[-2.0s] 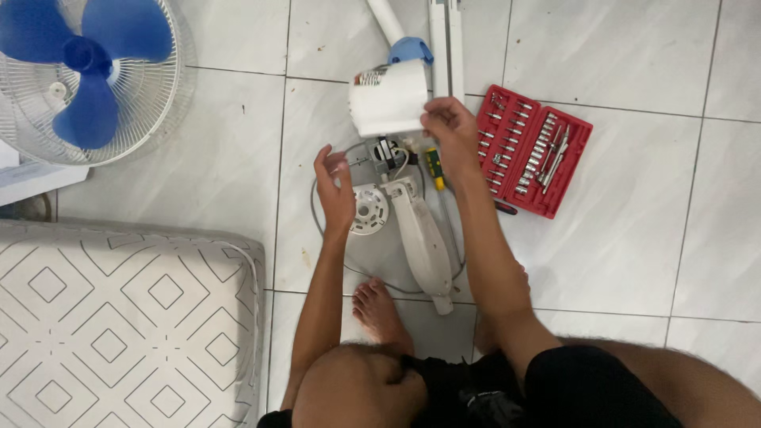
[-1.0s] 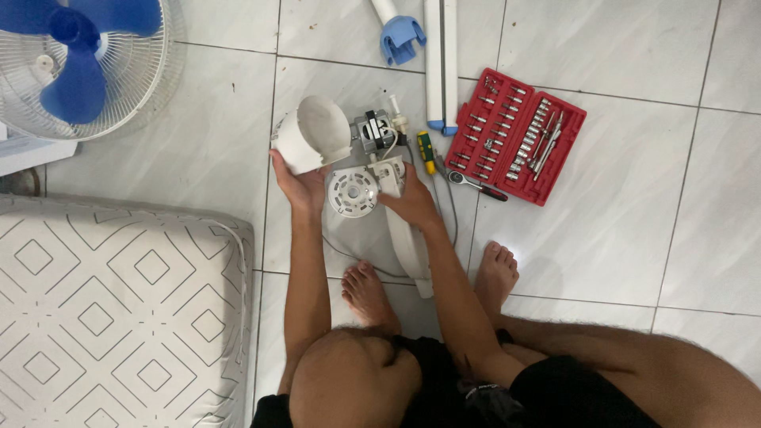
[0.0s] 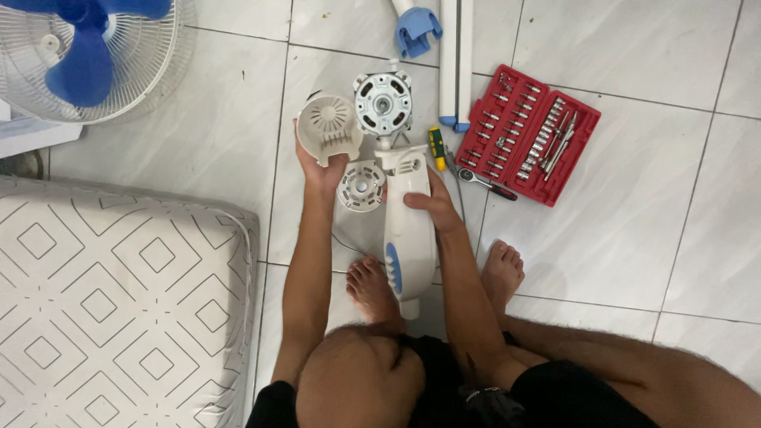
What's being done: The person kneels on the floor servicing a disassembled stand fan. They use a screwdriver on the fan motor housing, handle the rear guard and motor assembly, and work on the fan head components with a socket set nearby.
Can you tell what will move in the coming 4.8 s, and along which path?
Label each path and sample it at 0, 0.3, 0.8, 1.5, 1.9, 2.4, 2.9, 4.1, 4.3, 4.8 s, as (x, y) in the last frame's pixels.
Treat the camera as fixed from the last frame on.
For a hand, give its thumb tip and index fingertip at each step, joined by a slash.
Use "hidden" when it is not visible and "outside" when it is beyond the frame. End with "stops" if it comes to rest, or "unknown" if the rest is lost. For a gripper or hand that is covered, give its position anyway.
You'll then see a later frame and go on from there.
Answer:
white dome-shaped rear motor cover: (328, 126) (359, 104) (364, 111) (368, 105) (372, 100) (371, 101) (380, 91) (387, 84) (381, 87) (376, 93)
white fan body with motor and blue button panel: (407, 200) (391, 208) (395, 209) (401, 204) (407, 202) (419, 201) (406, 204) (409, 202) (407, 204) (406, 209)
left hand: (291, 112)/(321, 94) (330, 98)/(360, 85) (348, 100)/(378, 91) (352, 110)/(385, 101) (331, 102)/(365, 85) (339, 91)/(375, 77) (336, 98)/(352, 68) (334, 116)/(346, 73) (330, 104)/(355, 80) (322, 116)/(351, 110)
right hand: (407, 202)/(398, 166) (400, 210)/(374, 180) (406, 205)/(376, 182) (416, 195)/(378, 169) (423, 199)/(387, 162) (437, 198)/(397, 162) (422, 214)/(384, 179) (426, 218)/(384, 186) (424, 224)/(382, 188) (421, 234)/(385, 189)

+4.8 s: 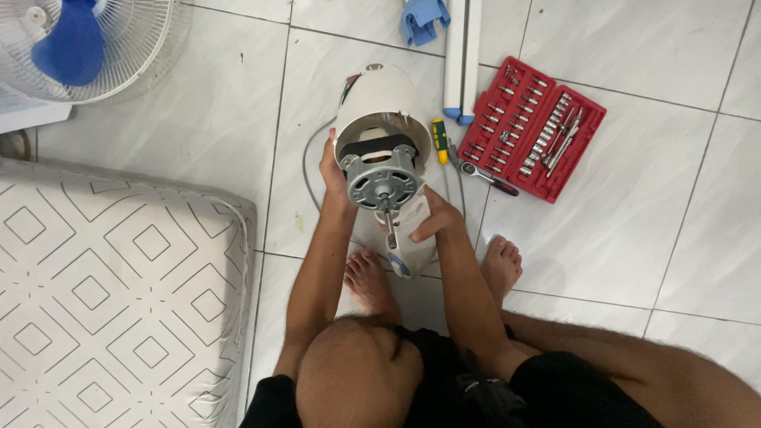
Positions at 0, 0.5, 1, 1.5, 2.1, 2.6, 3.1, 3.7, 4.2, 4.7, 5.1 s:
white dome-shaped rear motor cover: (380, 107) (379, 94) (361, 100) (373, 105) (373, 105) (374, 121) (354, 71) (384, 97) (372, 109) (351, 103) (358, 100)
white fan body with motor and blue button panel: (408, 220) (406, 216) (413, 208) (405, 210) (404, 212) (436, 199) (420, 204) (407, 210) (398, 205) (385, 189) (382, 186)
left hand: (329, 128)/(356, 122) (324, 113)/(356, 104) (358, 96)/(322, 101) (336, 94)/(393, 64) (336, 96)/(391, 76) (391, 132)/(336, 98) (308, 86)/(340, 65) (332, 99)/(373, 92) (319, 106)/(368, 99) (296, 102)/(340, 83) (304, 102)/(349, 89)
right hand: (419, 242)/(387, 198) (418, 239)/(382, 201) (421, 229)/(397, 177) (413, 234)/(382, 182) (415, 238)/(380, 205) (452, 211)/(421, 165) (440, 221)/(400, 180) (422, 226)/(375, 191) (406, 212)/(368, 176) (367, 197)/(391, 139) (362, 191)/(387, 136)

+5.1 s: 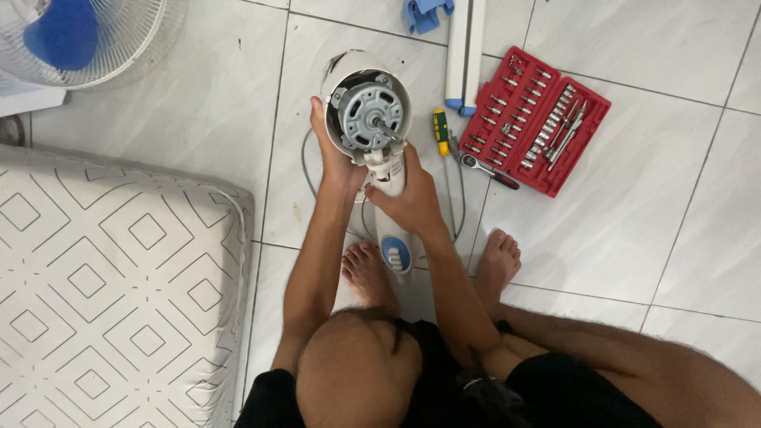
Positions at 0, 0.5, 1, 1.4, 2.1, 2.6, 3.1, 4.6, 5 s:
white dome-shaped rear motor cover: (365, 101) (366, 94) (363, 100) (375, 95) (373, 105) (378, 105) (381, 99) (341, 111) (342, 107)
white fan body with motor and blue button panel: (388, 187) (394, 181) (392, 184) (404, 188) (403, 187) (406, 185) (403, 179) (384, 193) (381, 187)
round white slotted motor plate: (360, 190) (360, 190) (360, 190) (360, 190) (360, 190) (360, 190) (360, 190) hidden (413, 121)
left hand: (311, 102)/(357, 89) (313, 93)/(359, 81) (311, 98)/(359, 91) (315, 89)/(354, 74) (314, 91)/(348, 54) (315, 94)/(345, 58) (381, 150)/(323, 73) (335, 141)/(327, 110) (339, 134)/(313, 101)
right hand: (368, 191)/(393, 137) (375, 187)/(403, 132) (372, 189)/(394, 138) (380, 186)/(405, 137) (381, 183)/(407, 138) (382, 183)/(408, 135) (379, 176)/(403, 135) (384, 152)/(388, 136) (416, 120)/(440, 115)

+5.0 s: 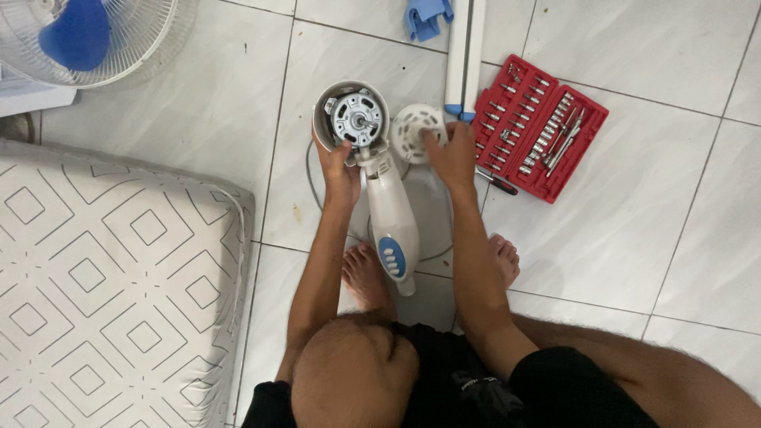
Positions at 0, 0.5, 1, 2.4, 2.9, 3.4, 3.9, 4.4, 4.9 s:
white dome-shaped rear motor cover: (350, 118) (363, 121) (368, 131) (368, 141) stops
white fan body with motor and blue button panel: (385, 196) (400, 199) (399, 206) (393, 212) (395, 212) stops
round white slotted motor plate: (419, 133) (395, 125) (386, 126) (370, 138) stops
left hand: (346, 144)/(322, 111) (365, 142)/(337, 118) (368, 142)/(340, 123) (347, 139)/(342, 114) (355, 135)/(348, 113) (355, 139)/(346, 114) (373, 148)/(360, 116) (386, 154)/(381, 129) (381, 152)/(360, 127)
right hand: (421, 132)/(444, 127) (404, 131)/(428, 117) (394, 150)/(411, 132) (393, 148)/(404, 122) (395, 145)/(406, 122) (392, 145)/(404, 120) (380, 142)/(387, 131) (382, 148)/(383, 139) (377, 147)/(377, 140)

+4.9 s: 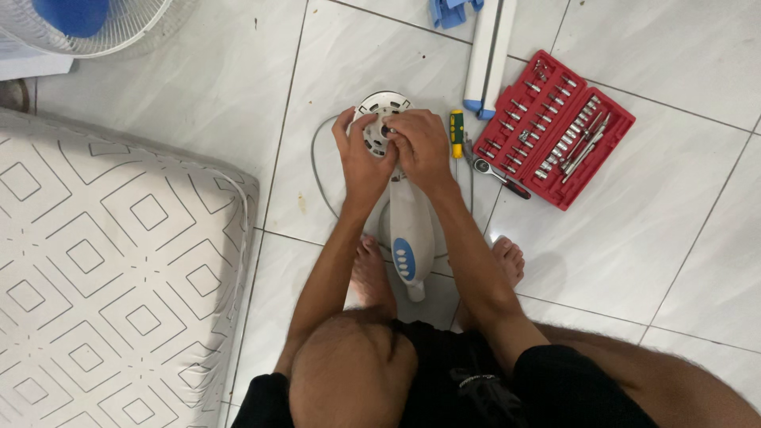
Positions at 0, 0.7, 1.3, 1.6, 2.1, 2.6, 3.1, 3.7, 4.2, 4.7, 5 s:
left hand: (393, 139)/(373, 111) (392, 137)/(360, 100) (379, 142)/(359, 106) (378, 141)/(365, 106) (380, 122)/(367, 105) (386, 116)/(394, 100) (393, 104)/(399, 92) (375, 117)/(370, 97) (369, 124)/(366, 102) stops
right hand: (390, 134)/(390, 127) (393, 134)/(392, 126) (394, 136)/(396, 133) (393, 137)/(393, 132) (394, 132)/(396, 128) (392, 134)/(394, 132) (399, 132)/(399, 127) (425, 123)/(430, 108) (419, 121)/(422, 103) stops

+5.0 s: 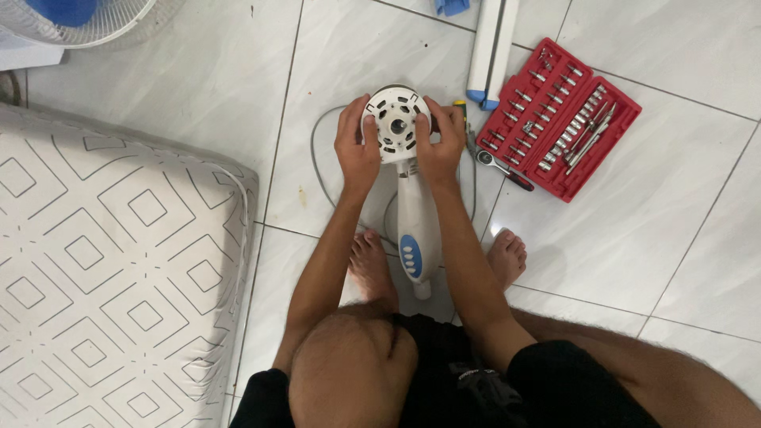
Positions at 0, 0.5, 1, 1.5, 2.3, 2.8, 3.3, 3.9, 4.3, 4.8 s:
left hand: (369, 117)/(367, 96) (367, 144)/(359, 122) (385, 155)/(362, 128) (384, 150)/(360, 116) (377, 106)/(372, 88) (382, 102)/(379, 82) (378, 97)/(382, 86) (376, 94)/(382, 85) (379, 95)/(382, 85) (364, 101)/(371, 92)
right hand: (421, 116)/(426, 99) (421, 113)/(425, 99) (421, 112)/(426, 100) (426, 135)/(427, 102) (419, 108)/(424, 100) (424, 94)/(420, 86) (430, 102)/(426, 101) (429, 96)/(420, 89) (416, 100)/(419, 92) (418, 94)/(421, 96)

